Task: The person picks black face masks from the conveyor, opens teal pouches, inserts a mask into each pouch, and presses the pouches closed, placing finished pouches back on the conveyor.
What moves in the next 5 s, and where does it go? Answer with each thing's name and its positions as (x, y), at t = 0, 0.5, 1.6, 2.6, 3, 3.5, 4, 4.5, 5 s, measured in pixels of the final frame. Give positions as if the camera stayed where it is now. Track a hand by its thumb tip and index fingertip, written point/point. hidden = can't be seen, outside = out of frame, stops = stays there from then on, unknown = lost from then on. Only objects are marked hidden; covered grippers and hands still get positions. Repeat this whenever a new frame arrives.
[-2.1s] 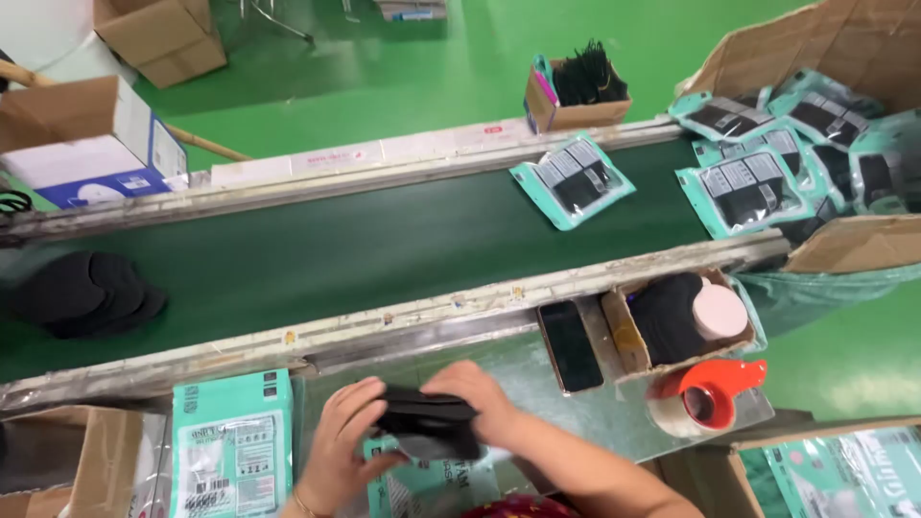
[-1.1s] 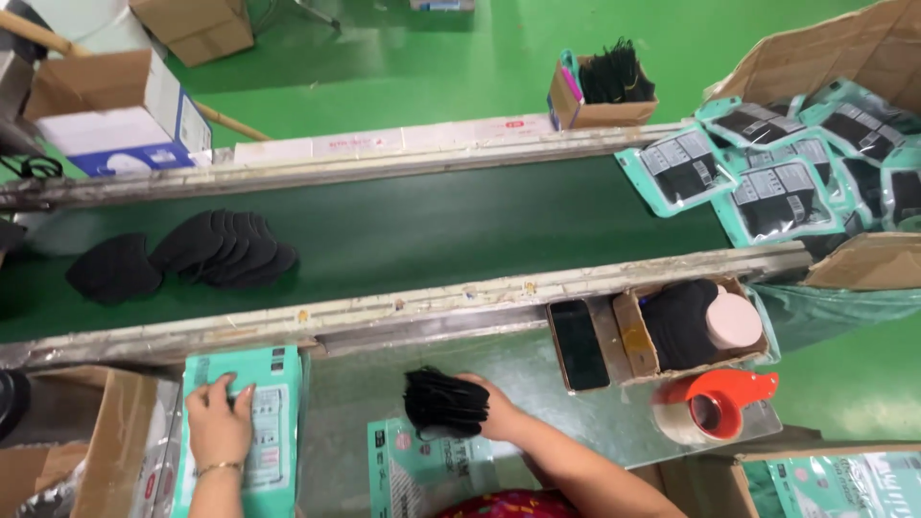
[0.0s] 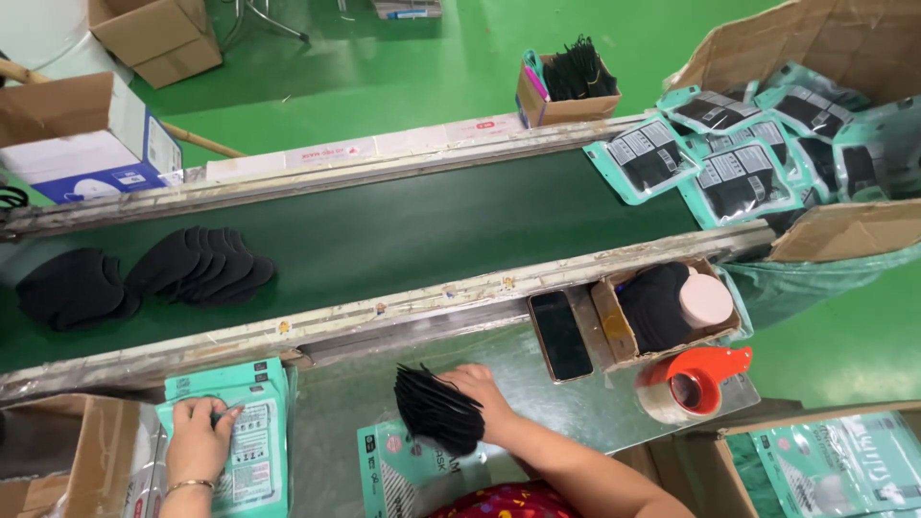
stack of black face masks: (439, 409) (429, 373) (417, 430) (424, 479) (440, 443) (496, 258) (534, 257) stops
stack of black face masks: (202, 266) (202, 266) (202, 266) (202, 266) (202, 266) (202, 266) (202, 266) (274, 259) (458, 392)
teal mask pouch: (227, 439) (376, 400) (370, 442) (421, 465) (428, 433) (501, 253) (520, 257) stops
left hand: (236, 410)/(219, 405) (379, 441)/(392, 427) (380, 413)/(382, 413) (397, 432)/(392, 426) (365, 420)/(359, 418) (334, 414)/(318, 393) (368, 377)/(363, 369) (287, 299)/(262, 268) (413, 412)/(433, 377)
right hand: (443, 407)/(433, 379) (429, 392)/(421, 382) (426, 456)/(415, 426) (410, 428)/(410, 419) (410, 426)/(426, 416) (529, 290)/(514, 296) (433, 411)/(429, 404) (434, 415)/(432, 408) (461, 397)/(452, 368)

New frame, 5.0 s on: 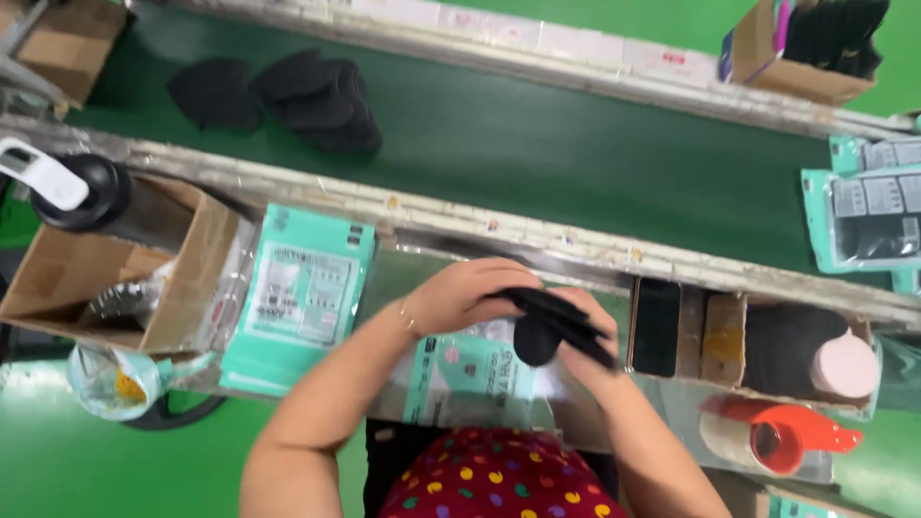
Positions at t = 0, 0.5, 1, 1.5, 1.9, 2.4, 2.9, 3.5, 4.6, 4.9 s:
stack of black face masks: (554, 324) (513, 329) (515, 331) (532, 310) (531, 320) (468, 381) (475, 405) (484, 386) (840, 235) (840, 235)
stack of black face masks: (317, 101) (317, 101) (317, 101) (317, 101) (317, 101) (317, 101) (317, 101) (317, 101) (427, 164) (535, 335)
teal mask pouch: (302, 295) (302, 295) (294, 301) (437, 294) (461, 336) (457, 376) (480, 397) (489, 378) (832, 234) (832, 234)
left hand: (502, 322)/(535, 299) (480, 333)/(479, 277) (333, 243)/(318, 236) (458, 330)/(467, 322) (470, 314)/(461, 277) (483, 315)/(482, 320) (492, 339)/(489, 331) (485, 323)/(478, 314) (418, 206)/(442, 191) (486, 350)/(500, 308)
right hand: (544, 327)/(554, 297) (510, 352)/(548, 292) (522, 350)/(511, 332) (506, 332)/(506, 312) (498, 340)/(496, 315) (490, 362)/(476, 348) (504, 347)/(506, 310) (516, 342)/(522, 341) (521, 313)/(540, 275) (527, 335)/(528, 299)

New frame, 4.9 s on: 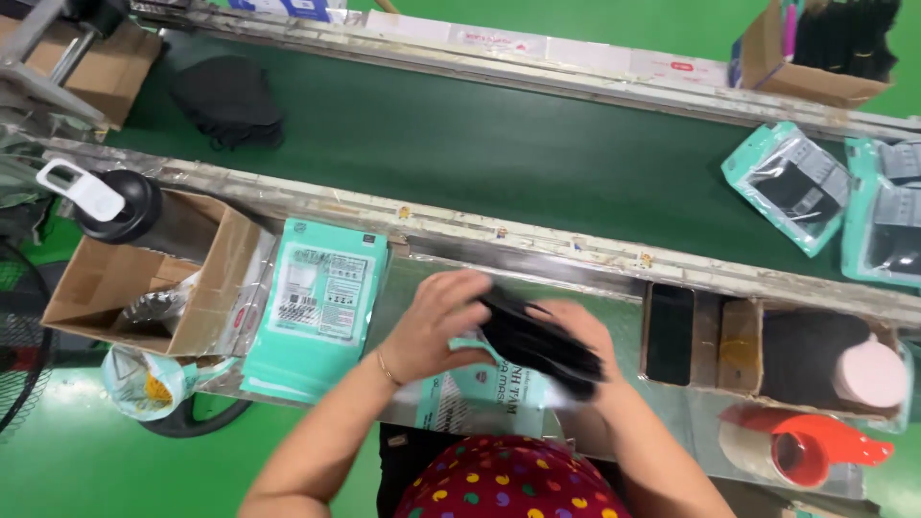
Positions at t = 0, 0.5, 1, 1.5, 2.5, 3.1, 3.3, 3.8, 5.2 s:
stack of black face masks: (540, 342) (506, 340) (524, 336) (527, 343) (535, 332) (534, 315) (508, 339) (476, 381) (537, 298)
teal mask pouch: (317, 307) (317, 307) (304, 320) (312, 313) (337, 302) (436, 324) (462, 358) (466, 370) (582, 312)
left hand: (493, 360)/(504, 316) (481, 356)/(485, 293) (342, 253)/(334, 239) (349, 251)/(346, 237) (363, 268)/(364, 263) (482, 349)/(482, 326) (475, 317)/(468, 315) (502, 324)/(496, 317) (479, 304)/(475, 283)
right hand: (535, 345)/(534, 309) (498, 388)/(510, 326) (520, 363)/(511, 340) (533, 361)/(538, 335) (525, 365)/(525, 340) (500, 350)/(496, 330) (491, 357)/(487, 334) (493, 370)/(490, 367) (598, 310)/(602, 303)

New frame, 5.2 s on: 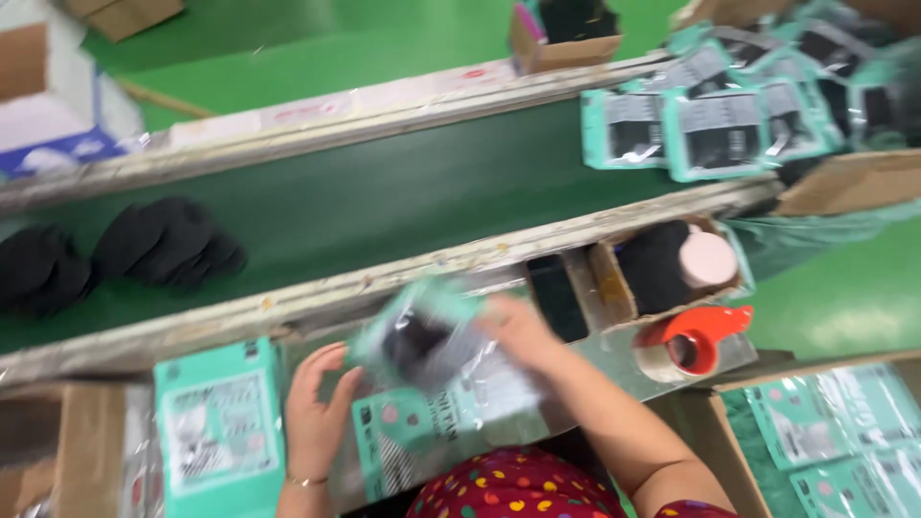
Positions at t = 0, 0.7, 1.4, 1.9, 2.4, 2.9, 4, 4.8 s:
stack of black face masks: (168, 242) (168, 242) (168, 242) (168, 242) (168, 242) (168, 242) (427, 386) (443, 373)
teal mask pouch: (220, 426) (220, 426) (220, 426) (220, 426) (220, 426) (220, 426) (220, 426) (221, 449)
left hand: (360, 373)/(349, 355) (407, 387)/(386, 365) (437, 338)/(420, 314) (429, 354)/(415, 326) (419, 385)/(403, 359) (326, 275)/(277, 241) (412, 419)/(385, 359) (237, 380)/(227, 381)
right hand: (479, 325)/(480, 317) (559, 144)/(542, 120) (677, 146)/(683, 147) (430, 356)/(423, 336) (421, 380)/(415, 362) (425, 376)/(419, 365) (431, 414)/(421, 357) (454, 389)/(445, 371)

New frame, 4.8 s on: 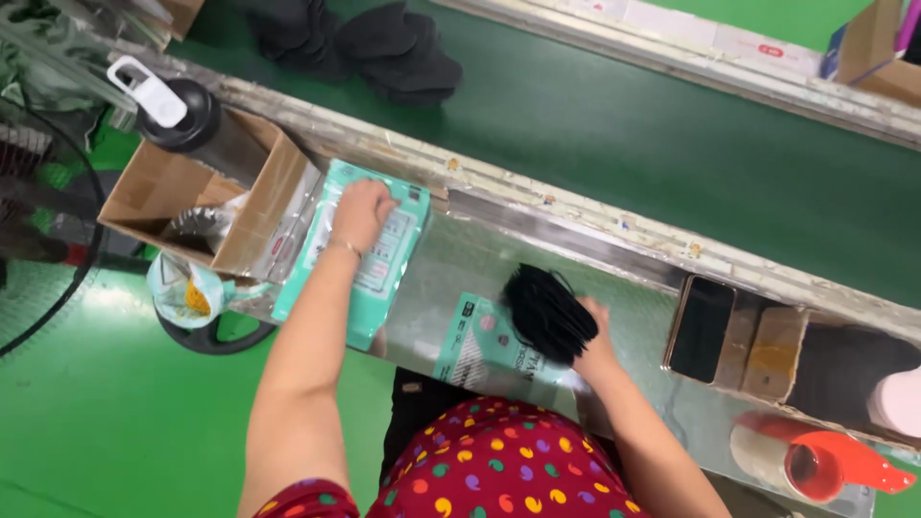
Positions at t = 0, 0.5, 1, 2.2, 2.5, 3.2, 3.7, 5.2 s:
stack of black face masks: (550, 312) (570, 294) (526, 296) (526, 339) (526, 337) (554, 301) hidden hidden
stack of black face masks: (399, 53) (399, 53) (399, 53) (399, 53) (399, 53) (399, 53) (399, 53) (545, 312)
teal mask pouch: (357, 250) (470, 283) (489, 322) (508, 311) (509, 312) (542, 301) hidden hidden
left hand: (393, 204)/(386, 200) (502, 328)/(516, 321) (500, 269)/(499, 267) (501, 293)/(500, 289) (495, 289)/(490, 283) (465, 271)/(465, 260) (480, 215)/(474, 195) (524, 335)/(530, 256)
right hand: (555, 333)/(557, 313) (543, 296)/(549, 278) (521, 330)/(525, 321) (511, 310)/(520, 305) (519, 314)/(533, 309) (594, 293)/(606, 288) (585, 321)/(589, 305) (528, 345)/(530, 305)

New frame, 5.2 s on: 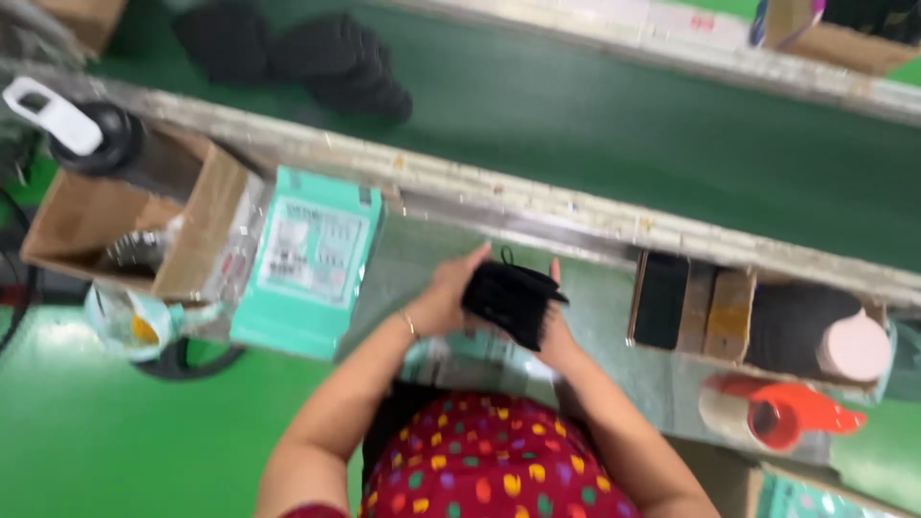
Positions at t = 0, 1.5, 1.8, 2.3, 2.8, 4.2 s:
stack of black face masks: (511, 301) (509, 314) (521, 289) (536, 276) (501, 302) (470, 336)
teal mask pouch: (308, 258) (311, 264) (348, 248) (430, 267) (446, 320) (473, 327)
left hand: (492, 327)/(489, 248) (343, 217)/(327, 211) (383, 230)/(381, 223) (487, 304)/(482, 297) (470, 271)/(466, 274) (485, 301)/(477, 291)
right hand: (498, 336)/(495, 297) (521, 323)/(522, 296) (522, 321)/(518, 304) (500, 308)/(501, 284) (491, 340)/(485, 313) (498, 317)/(507, 312)

